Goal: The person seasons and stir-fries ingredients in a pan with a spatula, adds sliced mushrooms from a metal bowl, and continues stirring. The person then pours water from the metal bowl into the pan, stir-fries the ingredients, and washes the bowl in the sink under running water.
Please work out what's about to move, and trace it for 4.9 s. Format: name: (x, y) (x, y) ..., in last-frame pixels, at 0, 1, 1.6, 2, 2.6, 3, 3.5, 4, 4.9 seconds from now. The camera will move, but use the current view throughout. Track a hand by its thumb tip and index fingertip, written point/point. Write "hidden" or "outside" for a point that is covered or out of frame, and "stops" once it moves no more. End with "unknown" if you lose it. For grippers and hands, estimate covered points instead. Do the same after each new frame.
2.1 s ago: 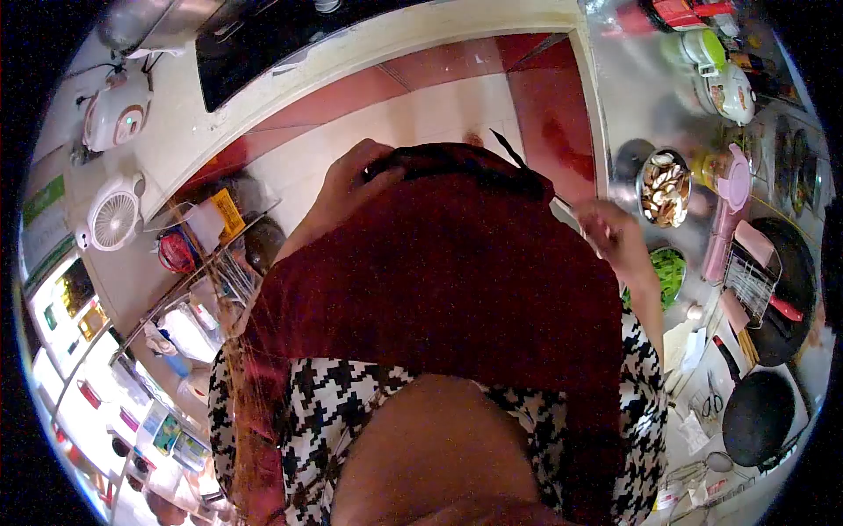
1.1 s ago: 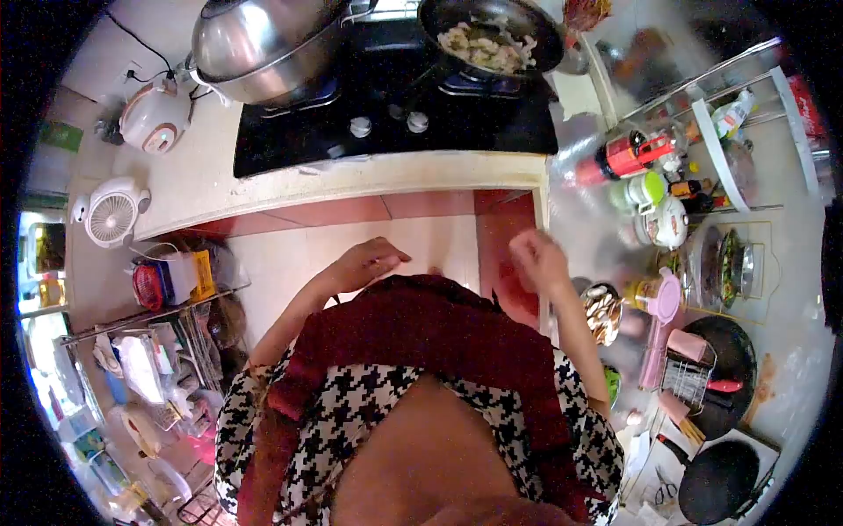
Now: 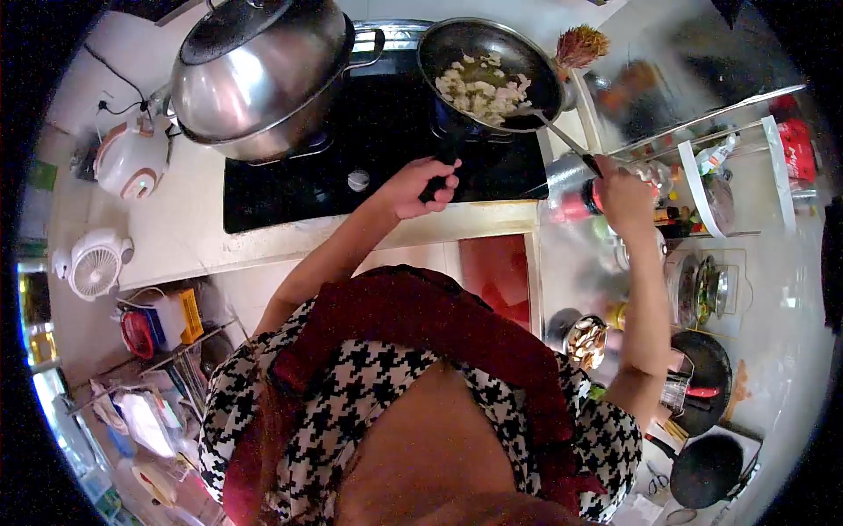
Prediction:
metal spatula with black handle: (553, 130) (535, 111) (509, 124) (502, 77) (537, 113) (527, 93) (515, 91) (526, 114) (522, 124)
left hand: (449, 168)/(462, 164) (451, 166)/(460, 166) (456, 167)/(461, 169) (457, 167)/(463, 167) (452, 165)/(459, 167) (452, 163)/(460, 165) (452, 164)/(458, 167) (452, 165)/(457, 167) (431, 148)/(458, 161)
right hand: (603, 181)/(604, 161) (586, 167)/(581, 141) (565, 179)/(562, 156) (524, 111)/(521, 88) (574, 153)/(575, 141) (560, 132)/(563, 116) (544, 114)/(546, 100) (579, 165)/(573, 141) (546, 160)/(552, 160)

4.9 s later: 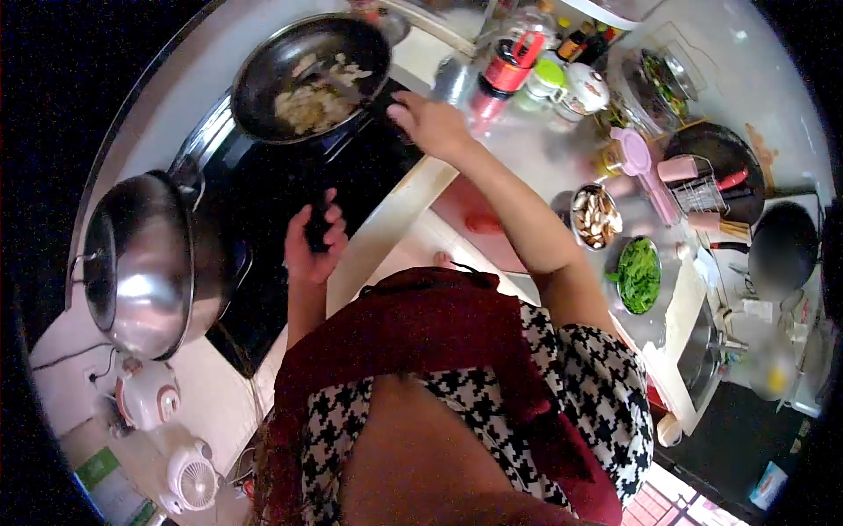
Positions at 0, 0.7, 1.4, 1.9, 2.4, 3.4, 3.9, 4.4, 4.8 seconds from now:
seasoning jar with green lid: (544, 79) (545, 78) (530, 110) (497, 118) (493, 118) (471, 113) (460, 138) (453, 150) (453, 141)
small seasoning spoon: hidden hidden hidden hidden hidden (490, 104) (362, 59) (310, 64) (353, 47)
left hand: (300, 207)/(332, 191) (431, 159)/(449, 161) (520, 135)/(509, 136) (502, 140)/(498, 146) (493, 148)/(493, 142) (475, 142)/(472, 138) (455, 164)/(451, 163) (447, 177)/(440, 178) (450, 162)/(445, 165)
right hand: (405, 111)/(413, 102) (544, 94)/(566, 92) (521, 127)/(524, 133) (534, 136)/(530, 141) (514, 115)/(514, 107) (509, 100)/(503, 105) (382, 55)/(391, 65) (321, 54)/(334, 46) (376, 40)/(387, 37)

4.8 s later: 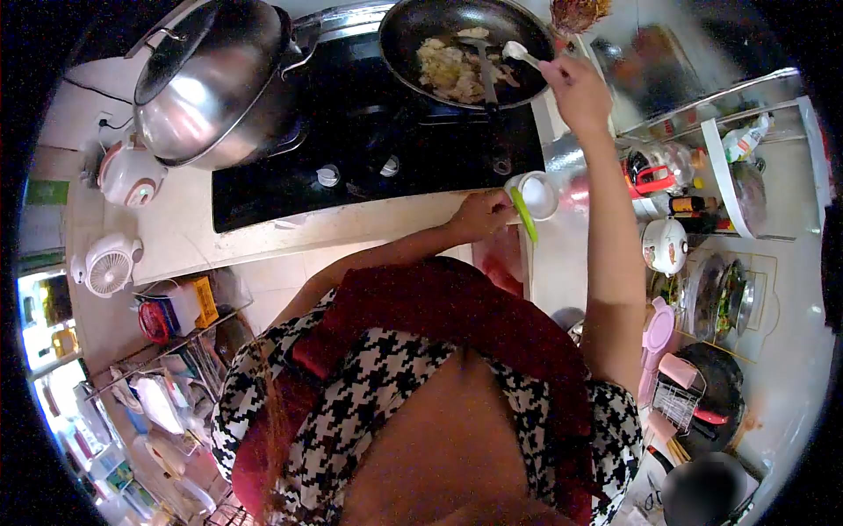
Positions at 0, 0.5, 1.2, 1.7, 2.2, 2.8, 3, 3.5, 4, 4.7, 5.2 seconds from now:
metal spatula with black handle: (491, 96) (491, 96) (491, 96) (491, 96) (491, 96) (491, 96) (488, 89) (498, 100) (499, 74) (538, 102) (558, 58)
seasoning jar with green lid: (532, 197) (568, 196) (609, 198) (615, 225) stops
small seasoning spoon: (523, 55) (587, 196) hidden hidden hidden hidden hidden hidden hidden hidden hidden
metal mushroom bowl: (581, 336) (581, 336) (581, 336) (587, 329) (598, 308) (359, 124) (322, 136) (338, 111) (348, 88) (418, 20) (431, 18)
sliced mushrooms: (591, 341) (591, 341) (591, 341) (591, 331) (602, 309) (363, 119) (323, 131) (341, 106) (352, 84) (422, 17) (435, 17)
left hand: (515, 212)/(508, 211) (548, 209)/(545, 210) (597, 198)/(585, 199) (551, 260)/(550, 257) (567, 302)/(577, 274) (290, 150)/(316, 131) (255, 156)/(282, 138) (270, 131)/(305, 122) (298, 106)/(328, 104) (385, 29)/(394, 35) (417, 21)/(417, 17)
right hand: (546, 67)/(556, 72) (595, 195)/(598, 194) (601, 405)/(596, 407) (568, 353)/(573, 346) (597, 343)/(602, 329) (478, 153)/(522, 121) (495, 142)/(506, 110) (561, 167)/(554, 132) (542, 116)/(535, 92) (582, 162)/(576, 130) (594, 141)/(590, 120)

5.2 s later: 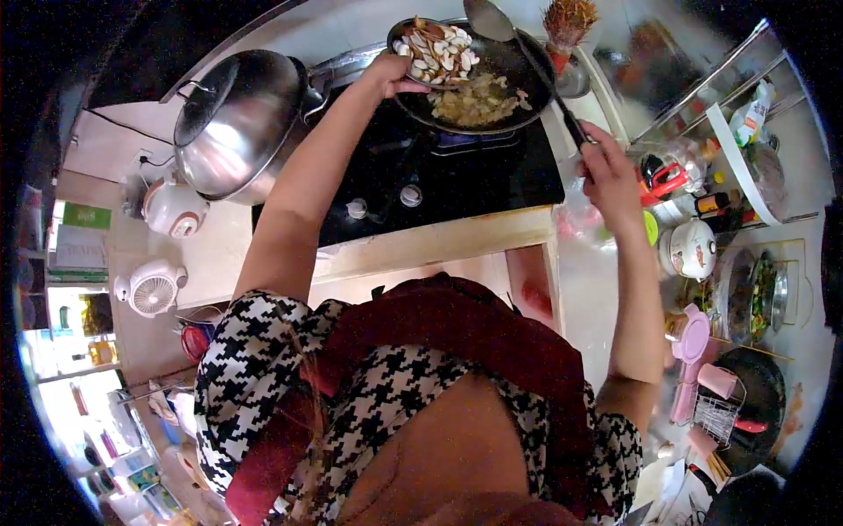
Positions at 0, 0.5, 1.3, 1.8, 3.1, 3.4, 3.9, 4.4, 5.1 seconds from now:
metal spatula with black handle: (539, 72) (549, 113) (555, 96) (521, 86) (537, 131) (512, 90) (511, 109) (518, 106) (482, 81)
metal mushroom bowl: (432, 54) (470, 44) (442, 34) (459, 28) (391, 146) (408, 149) (401, 150) (399, 151) (394, 153)
sliced mushrooms: (435, 53) (479, 80) (474, 95) (474, 95) (474, 95) (457, 78) (459, 79) (453, 73) (460, 69)
left hand: (418, 59)/(419, 55) (446, 59)/(453, 18) (420, 47)/(414, 32) (432, 35)/(416, 13) (370, 169)/(392, 170) (380, 168)/(401, 169) (375, 173)/(394, 167) (371, 176)/(392, 172) (367, 174)/(385, 171)
right hand: (586, 146)/(581, 126) (581, 167)/(573, 155) (602, 183)/(602, 154) (553, 158)/(552, 121) (603, 179)/(592, 153) (559, 140)/(555, 115) (571, 158)/(556, 129) (578, 153)/(569, 128) (508, 117)/(504, 95)

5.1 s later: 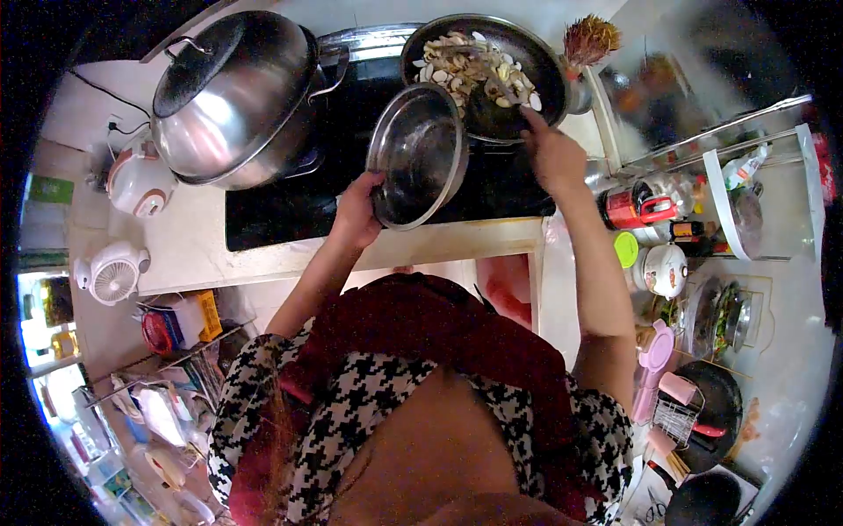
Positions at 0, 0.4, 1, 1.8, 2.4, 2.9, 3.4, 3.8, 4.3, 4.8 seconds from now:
metal spatula with black handle: (510, 92) (542, 125) (534, 95) (595, 173) (498, 120) (514, 148) (486, 85) (496, 122) (514, 136) (510, 91)
metal mushroom bowl: (416, 155) (423, 159) (539, 262) (560, 261) stops
sliced mushrooms: (477, 70) (478, 78) (481, 86) (494, 94) (471, 80) (447, 77) (470, 77) (459, 79) (463, 80) (466, 81)
left hand: (378, 173)/(395, 170) (376, 177)/(387, 169) (515, 257)/(517, 243) (402, 196)/(432, 201) (412, 166)/(432, 171) (407, 164)/(415, 173) (412, 167)/(415, 187) (405, 164)/(410, 181) (409, 167)/(423, 171) (408, 169)/(418, 174)
right hand: (531, 135)/(530, 112) (584, 177)/(576, 149) (574, 144)/(570, 118) (650, 220)/(642, 194) (543, 178)/(536, 148) (581, 209)/(575, 176) (503, 135)/(508, 111) (546, 187)/(543, 153) (559, 202)/(562, 176) (537, 137)/(544, 115)

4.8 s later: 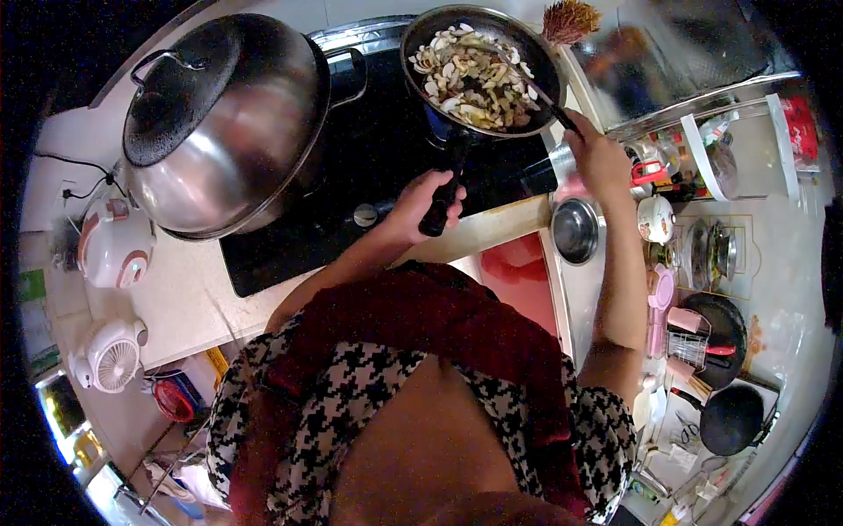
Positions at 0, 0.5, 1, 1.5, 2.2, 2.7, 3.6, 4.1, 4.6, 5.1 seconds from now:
metal spatula with black handle: (537, 91) (539, 110) (518, 108) (542, 112) (510, 108) (575, 85) (528, 44) (558, 116) (522, 86) (550, 94)
sliced mushrooms: (474, 76) (472, 78) (474, 79) (473, 78) (475, 78) (480, 80) (488, 91) (492, 99) (478, 84) (484, 87)
left hand: (448, 176)/(456, 179) (449, 178)/(456, 182) (446, 172)/(454, 177) (446, 172)/(458, 173) (447, 174)/(459, 177) (445, 176)/(453, 177) (449, 184)/(435, 157) (450, 182)/(441, 155) stops
right hand: (569, 134)/(570, 112) (570, 166)/(569, 137) (563, 166)/(558, 137) (596, 174)/(593, 143) (548, 166)/(541, 134) (637, 126)/(633, 112) (573, 49)/(554, 36) (624, 147)/(604, 122) (563, 119)/(544, 90) (613, 137)/(596, 110)

